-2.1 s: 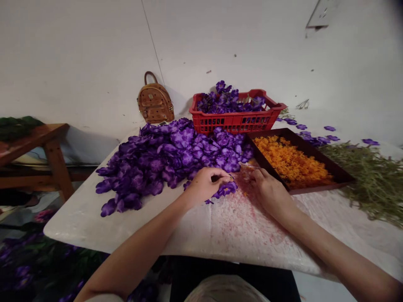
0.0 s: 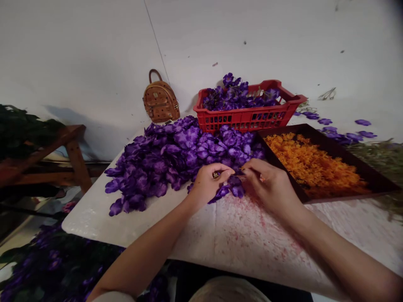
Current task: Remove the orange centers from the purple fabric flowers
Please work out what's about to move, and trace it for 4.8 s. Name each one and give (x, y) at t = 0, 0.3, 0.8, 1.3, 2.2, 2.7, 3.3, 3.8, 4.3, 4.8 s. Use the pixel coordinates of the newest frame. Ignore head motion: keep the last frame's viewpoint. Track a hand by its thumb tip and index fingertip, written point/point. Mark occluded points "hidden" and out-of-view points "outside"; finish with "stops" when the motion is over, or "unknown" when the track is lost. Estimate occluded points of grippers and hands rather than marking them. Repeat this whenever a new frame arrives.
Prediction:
purple fabric flower sprig: (224, 188) (230, 188) (219, 189) (222, 191) (229, 191) (221, 197) (172, 195) (170, 196) (173, 196) (174, 194)
purple fabric petal piece: hidden (246, 168) (235, 174) (237, 175) (240, 176) (240, 175) hidden hidden hidden hidden
left hand: (232, 172)/(234, 175) (234, 187)/(239, 185) (237, 172)/(230, 174) (240, 175)/(233, 176) (237, 174)/(236, 178) (241, 176)/(231, 183) (175, 188)/(176, 186) (173, 187)/(175, 188) (176, 187)/(176, 187) (179, 185)/(175, 186)
right hand: (245, 171)/(244, 179) (252, 164)/(253, 172) (241, 172)/(247, 181) (238, 175)/(241, 183) (241, 171)/(244, 177) (236, 178)/(240, 179) (237, 175)/(246, 181) (236, 177)/(244, 184) stops

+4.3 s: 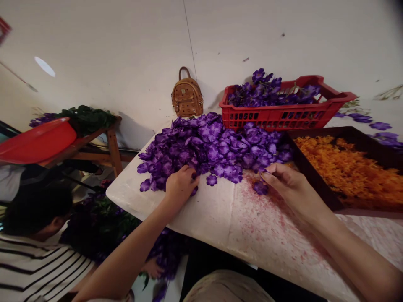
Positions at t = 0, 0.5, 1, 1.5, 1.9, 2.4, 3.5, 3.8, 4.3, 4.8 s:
purple fabric flower sprig: (193, 184) (194, 182) (184, 192) (211, 195) (232, 189) (237, 193) (235, 191) (236, 194) (247, 193) (249, 184)
purple fabric petal piece: (261, 169) (261, 169) (260, 170) (260, 174) (261, 173) (260, 173) (259, 169) (264, 172) (253, 181) (269, 176)
left hand: (197, 176)/(196, 176) (199, 175)/(196, 175) (193, 173)/(194, 177) (221, 178)/(228, 176) (248, 166)/(250, 171) (257, 175)/(251, 178) (261, 172)/(247, 178) (262, 174)/(252, 179) (253, 190)/(255, 158) (253, 173)/(252, 177)
right hand: (260, 171)/(266, 182) (259, 172)/(266, 184) (260, 173)/(267, 184) (260, 176)/(267, 181) (265, 171)/(269, 181) (266, 171)/(268, 178) (259, 172)/(262, 175) (258, 173)/(262, 179) (253, 180)/(259, 184) (268, 168)/(274, 175)

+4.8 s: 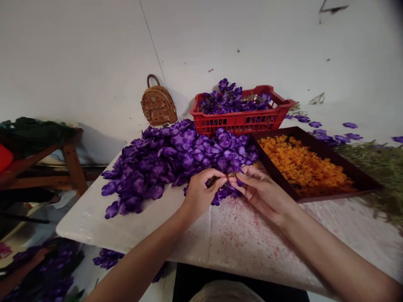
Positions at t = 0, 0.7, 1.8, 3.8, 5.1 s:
purple fabric flower sprig: (223, 190) (223, 190) (227, 189) (240, 91) (247, 99)
left hand: (226, 178)/(226, 181) (225, 177)/(228, 180) (226, 179)/(229, 183) (242, 98)/(232, 83) outside
right hand: (236, 173)/(243, 178) (234, 174)/(236, 181) (231, 176)/(240, 186) (293, 154)/(290, 152) outside

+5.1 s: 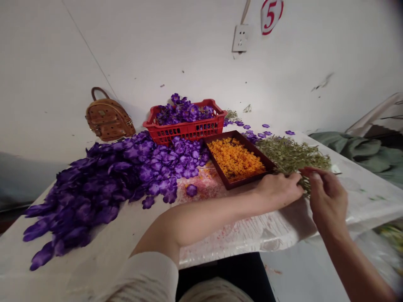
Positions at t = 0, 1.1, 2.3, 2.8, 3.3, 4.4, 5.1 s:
green plastic stem sprig: (303, 184) (215, 197) (186, 188) (173, 195) (155, 191) (173, 188) (170, 188)
green plastic stem sprig: hidden (219, 207) (278, 195) (269, 187) stops
left hand: (293, 188)/(292, 189) (221, 192)/(224, 191) (188, 194)/(192, 186) (173, 192)/(180, 189) (155, 191)/(162, 186) (169, 186)/(172, 178) (166, 172)/(171, 175)
right hand: (310, 175)/(302, 170) (226, 204)/(225, 192) (273, 187)/(280, 187) (274, 189)/(273, 180) (217, 214)/(214, 210) (188, 178)/(183, 182) (175, 196)/(175, 200)

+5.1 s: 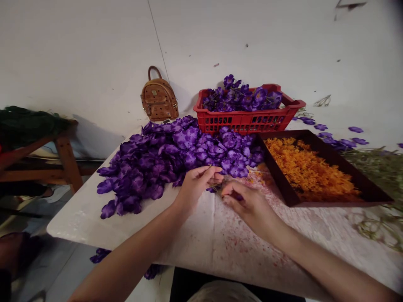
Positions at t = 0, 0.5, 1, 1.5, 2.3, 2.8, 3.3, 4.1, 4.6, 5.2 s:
green plastic stem sprig: (220, 186) (218, 186) (217, 200) (215, 198) (211, 202) (207, 196) (216, 190) (219, 197) (217, 199) (218, 181)
purple fabric petal piece: (238, 193) (237, 193) (237, 184) (235, 180) (233, 179) (222, 178) (229, 181) (230, 185) (230, 188) (234, 176)
left hand: (219, 167)/(221, 170) (222, 181)/(227, 175) (240, 184)/(233, 190) (238, 181)/(231, 187) (226, 168)/(231, 190) (222, 174)/(222, 176) (224, 179)/(231, 179) (235, 177)/(233, 182) (238, 182)/(236, 187) (230, 177)/(235, 172)
right hand: (225, 196)/(225, 201) (243, 191)/(242, 191) (240, 184)/(246, 193) (238, 181)/(240, 184) (241, 181)/(238, 184) (233, 183)/(231, 183) (240, 178)/(238, 178) (238, 182)/(236, 185) (239, 183)/(237, 190) (240, 178)/(244, 187)

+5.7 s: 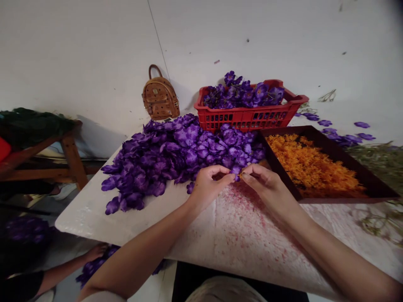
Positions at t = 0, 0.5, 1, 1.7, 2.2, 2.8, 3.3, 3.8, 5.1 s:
green plastic stem sprig: (219, 179) (221, 179) (220, 179) (222, 180) (223, 182) (220, 194) (181, 187) (205, 186) (220, 178)
left hand: (235, 175)/(233, 177) (236, 178)/(233, 178) (236, 178)/(233, 179) (235, 178)/(237, 178) (237, 179)/(237, 182) (236, 176)/(235, 184) (189, 188)/(187, 186) (211, 184)/(213, 187) (233, 177)/(232, 182)
right hand: (242, 173)/(245, 183) (243, 174)/(244, 183) (243, 173)/(245, 183) (241, 173)/(246, 184) (243, 173)/(246, 179) (235, 181)/(238, 184) (237, 177)/(244, 185) (238, 177)/(247, 185) (241, 175)/(244, 182)

